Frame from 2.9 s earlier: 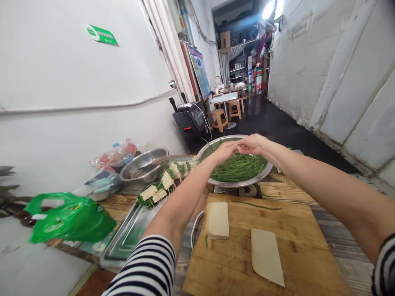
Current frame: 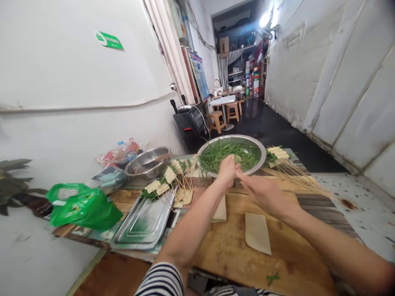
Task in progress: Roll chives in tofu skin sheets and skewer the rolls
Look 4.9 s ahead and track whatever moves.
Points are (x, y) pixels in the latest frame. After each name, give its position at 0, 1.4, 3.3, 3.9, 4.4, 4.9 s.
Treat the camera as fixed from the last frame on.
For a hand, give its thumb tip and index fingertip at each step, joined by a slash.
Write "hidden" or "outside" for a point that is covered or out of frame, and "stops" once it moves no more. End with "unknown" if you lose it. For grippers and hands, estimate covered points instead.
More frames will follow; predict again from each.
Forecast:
tofu skin sheet with rounded corner: (257, 233) (256, 228) (254, 223) stops
small bunch of chives: (237, 166) (258, 236) (256, 231) (257, 232) hidden hidden
left hand: (241, 157)/(241, 163) (255, 239)/(264, 244) (257, 240)/(257, 239) (257, 238)/(255, 238) (257, 236)/(258, 231) (254, 235)/(257, 234)
right hand: (245, 179)/(239, 168) (265, 241)/(261, 247) (261, 241)/(261, 245) (262, 241)/(260, 246) (262, 236)/(256, 239) (266, 237)/(258, 238)

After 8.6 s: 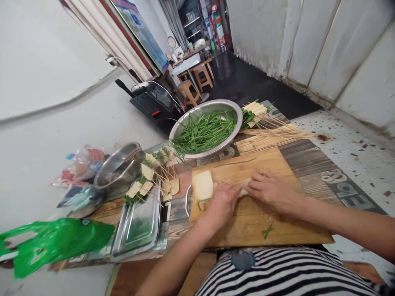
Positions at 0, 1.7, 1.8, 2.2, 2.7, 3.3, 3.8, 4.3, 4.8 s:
tofu skin sheet with rounded corner: (244, 187) (246, 178) stops
bamboo skewer: hidden hidden hidden (285, 137) (286, 145) (262, 168) (269, 197) (265, 198) (264, 196)
left hand: (241, 194)/(241, 194) (244, 183)/(246, 180) (244, 182)/(247, 180) (243, 183)/(247, 180) (244, 183)/(245, 179) (244, 182)/(245, 181) (245, 181)/(245, 183) stops

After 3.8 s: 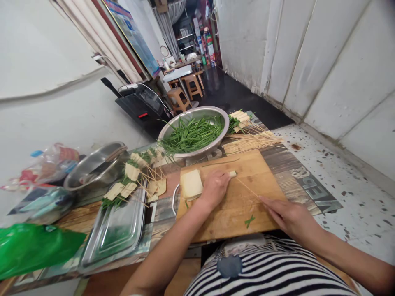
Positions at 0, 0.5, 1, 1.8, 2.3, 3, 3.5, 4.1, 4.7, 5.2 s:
tofu skin sheet with rounded corner: (231, 174) (232, 174) (232, 174) (231, 175) (242, 156) (240, 161) stops
bamboo skewer: (251, 190) (248, 191) (246, 190) (237, 182) (256, 159) (266, 165) stops
rectangular tofu skin sheet: hidden hidden hidden hidden hidden hidden (192, 181) (191, 182) (217, 173) (202, 162)
left hand: (230, 178)/(231, 180) (231, 177)/(230, 181) (232, 178)/(230, 181) (229, 179)/(232, 180) (240, 161)/(240, 162) (223, 191)/(226, 184) (185, 211)/(189, 203) (188, 206)/(190, 193) (211, 180)/(205, 169) (195, 165)/(198, 163)
right hand: (270, 208)/(258, 200) (263, 206)/(252, 198) (259, 204)/(250, 196) (245, 187)/(242, 186) (260, 161)/(263, 164) (229, 152)/(232, 152) (195, 190)/(197, 194) (184, 186)/(194, 188) (202, 166)/(213, 167) (237, 191)/(238, 196)

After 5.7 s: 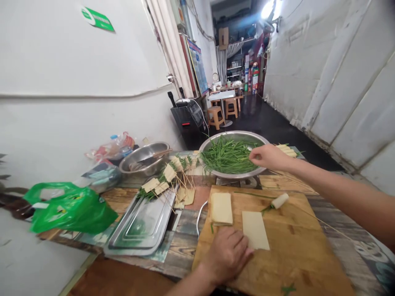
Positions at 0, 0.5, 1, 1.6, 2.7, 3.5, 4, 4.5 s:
bunch of long chives: hidden hidden (222, 141) (235, 142) (241, 136) (249, 124) (245, 134) (248, 137)
right hand: (250, 162)/(252, 165) (223, 152)/(219, 153) (230, 139)/(229, 140) (241, 147)/(243, 148) (236, 134)/(240, 133) (257, 112)/(258, 111) (241, 128)/(245, 127) (250, 128)/(254, 127)

